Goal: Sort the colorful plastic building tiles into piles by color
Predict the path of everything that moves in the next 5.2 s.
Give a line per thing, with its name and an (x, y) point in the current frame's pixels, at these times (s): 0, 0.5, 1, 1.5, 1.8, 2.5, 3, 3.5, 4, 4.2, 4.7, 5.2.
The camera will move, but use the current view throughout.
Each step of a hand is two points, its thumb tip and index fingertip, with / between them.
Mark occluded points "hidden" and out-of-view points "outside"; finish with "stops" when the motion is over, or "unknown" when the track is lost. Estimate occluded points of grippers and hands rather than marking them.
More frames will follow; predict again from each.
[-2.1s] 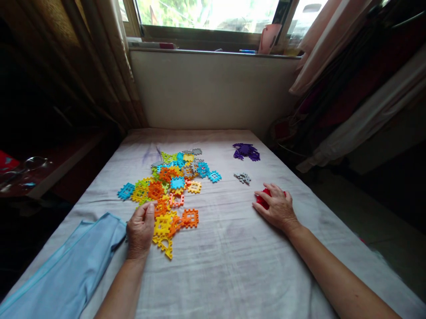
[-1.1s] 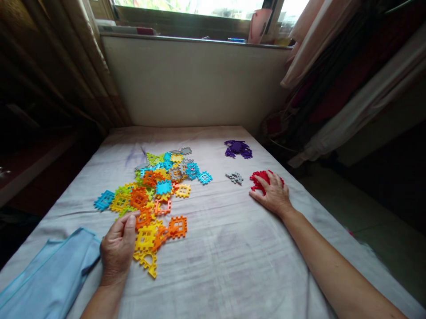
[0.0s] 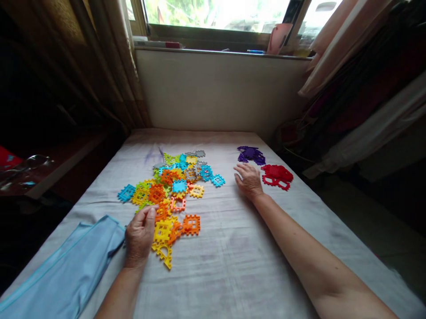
red square tile: hidden (203, 171) (206, 172) (221, 182) (250, 169) hidden hidden hidden hidden hidden hidden hidden
blue window tile: (218, 181) (218, 181) (218, 181) (218, 181) (218, 181) (218, 181) (214, 202) (218, 212) (228, 220) (229, 217) stops
blue cutout tile: hidden hidden (197, 201) (197, 201) (197, 201) (197, 201) (197, 201) (197, 201) (197, 201) (197, 201) (195, 201) (225, 202)
left hand: (152, 210)/(156, 208) (153, 210)/(157, 208) (153, 210)/(157, 208) (153, 210)/(157, 209) (153, 210)/(157, 208) (153, 210)/(157, 208) (158, 212)/(161, 210) (159, 225)/(163, 221) (159, 229)/(162, 227) (156, 229)/(161, 226) (154, 206)/(158, 204) (156, 205)/(160, 203)
right hand: (235, 174)/(232, 168) (189, 193)/(190, 182) (207, 174)/(205, 172) (223, 182)/(224, 184) (251, 174)/(250, 175) (242, 190)/(238, 187) (214, 204)/(212, 197) (219, 207)/(216, 203) (231, 206)/(226, 205) (233, 206)/(230, 200) (202, 216)/(193, 205) (229, 208)/(222, 195)

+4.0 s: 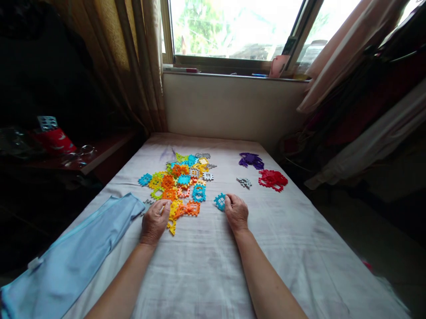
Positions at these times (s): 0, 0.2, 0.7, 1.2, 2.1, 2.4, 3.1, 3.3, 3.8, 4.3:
blue cutout tile: (199, 191) (199, 191) (198, 188) (221, 189) (219, 189) (219, 189) hidden hidden hidden hidden
blue arch tile: (199, 198) (199, 198) (199, 198) (199, 198) (200, 194) (218, 185) (221, 200) stops
left hand: (169, 202)/(171, 203) (167, 201)/(170, 202) (166, 186)/(169, 187) stops
right hand: (226, 195)/(223, 196) (228, 196)/(226, 192) (202, 202)/(196, 192) (225, 197)/(221, 187) (200, 200)/(200, 198) (219, 192)/(218, 191) (228, 206)/(224, 204) (222, 193)/(219, 195) (209, 180)/(207, 173) (209, 181)/(209, 174)

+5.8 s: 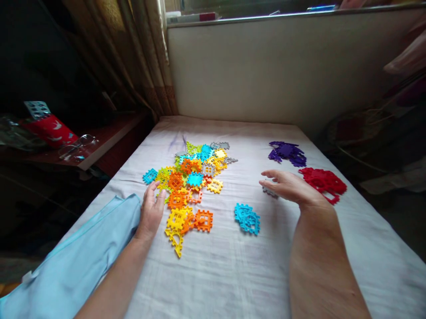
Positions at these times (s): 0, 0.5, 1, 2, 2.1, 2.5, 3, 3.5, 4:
light blue cloth: (83, 253) (83, 253) (84, 257) (113, 207) stops
solid gray square tile: (169, 206) (169, 206) (169, 206) (169, 204) (169, 203) (207, 187) (276, 187) (277, 198) (277, 198)
gray cutout tile: hidden hidden hidden hidden hidden (216, 145) (216, 145) (218, 142) (228, 155)
left hand: (163, 191)/(161, 183) (162, 187)/(163, 178) (136, 209)/(132, 197) (171, 212)/(170, 198) (170, 211)/(169, 197) (206, 197)/(200, 170) (195, 174)/(197, 162) (223, 146)/(219, 137) (228, 166)/(228, 160)
right hand: (260, 181)/(260, 175) (255, 181)/(255, 174) (251, 184)/(250, 176) (251, 183)/(249, 177) (251, 183)/(250, 177) (224, 181)/(219, 175) (277, 185)/(269, 180) (276, 177)/(274, 172) (263, 177)/(258, 172)

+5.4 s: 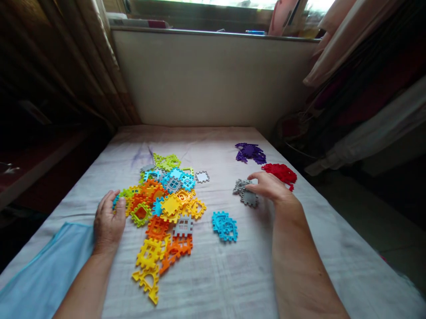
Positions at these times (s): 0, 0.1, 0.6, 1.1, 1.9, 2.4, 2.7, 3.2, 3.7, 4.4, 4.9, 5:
solid gray square tile: (202, 176) (202, 176) (202, 177) (239, 171) hidden hidden hidden hidden hidden hidden hidden hidden
gray window tile: (174, 184) (174, 184) (174, 184) (174, 184) (174, 184) (174, 184) (212, 176) (240, 181) (235, 191) hidden hidden hidden
solid gray square tile: hidden hidden hidden hidden (146, 170) (146, 170) (146, 170) (146, 170) (145, 169) (211, 184) (237, 191) (236, 192)
left hand: (121, 199)/(119, 191) (125, 200)/(122, 191) (129, 201)/(129, 193) (130, 201)/(130, 193) (130, 201)/(131, 195) (130, 201)/(129, 194) (127, 200)/(127, 193) (127, 188)/(127, 180) (147, 172)/(150, 168) (204, 183)/(206, 190) (166, 193)/(167, 181) (159, 197)/(161, 189)
right hand: (249, 185)/(247, 179) (241, 182)/(239, 174) (204, 182)/(196, 174) (238, 176)/(240, 170) (203, 183)/(202, 178) (180, 186)/(178, 180) (219, 175)/(216, 172) (241, 178)/(240, 178) (236, 173)/(234, 172) (215, 186)/(210, 180) (241, 186)/(237, 185) (241, 183)/(238, 182)

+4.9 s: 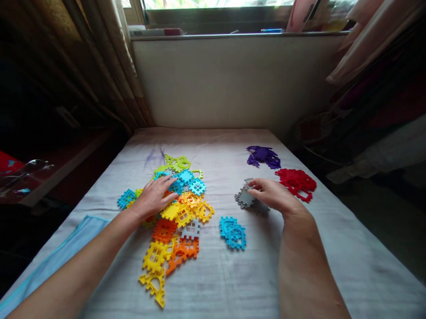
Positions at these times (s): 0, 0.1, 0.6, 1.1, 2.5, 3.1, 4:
solid gray square tile: (247, 196) (246, 197) (239, 200) stops
gray cutout tile: hidden hidden (153, 185) (171, 174) (250, 184) (250, 185) hidden
gray cutout tile: hidden hidden hidden hidden hidden (177, 181) (190, 172)
left hand: (175, 194)/(176, 182) (168, 197)/(170, 190) (155, 191)/(154, 186) (165, 179)/(166, 181) (158, 191)/(160, 190) (180, 188)/(176, 180) (183, 174)/(186, 178)
right hand: (251, 191)/(246, 190) (251, 188)/(248, 187) (244, 188)/(242, 185) (236, 182)/(231, 178) (253, 187)/(252, 186) (250, 188)/(247, 186) (235, 185)/(231, 176)

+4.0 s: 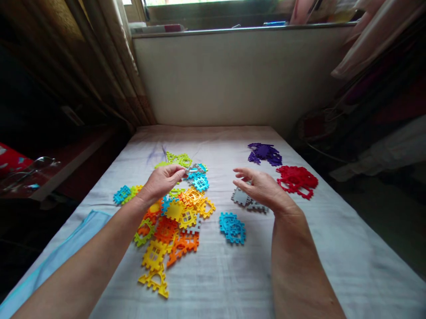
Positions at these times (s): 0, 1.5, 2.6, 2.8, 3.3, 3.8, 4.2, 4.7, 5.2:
gray cutout tile: (191, 169) (255, 183) hidden hidden hidden hidden hidden hidden hidden
solid gray tile: hidden (169, 171) (255, 186) (254, 189) (252, 191) (252, 191) (252, 191) (252, 191) hidden
gray lattice tile: hidden hidden hidden hidden hidden hidden (191, 183) (188, 177) (236, 181)
left hand: (184, 171)/(187, 175) (170, 174)/(163, 171) (169, 210)/(171, 200) (140, 216)/(143, 208) (136, 218)/(140, 210) stops
right hand: (235, 182)/(232, 172) (262, 181)/(260, 184) (265, 189)/(256, 181) (260, 191)/(257, 184) (251, 193)/(252, 181) (193, 189)/(195, 190) (186, 184)/(198, 179) (194, 177)/(197, 177) (242, 179)/(239, 177)

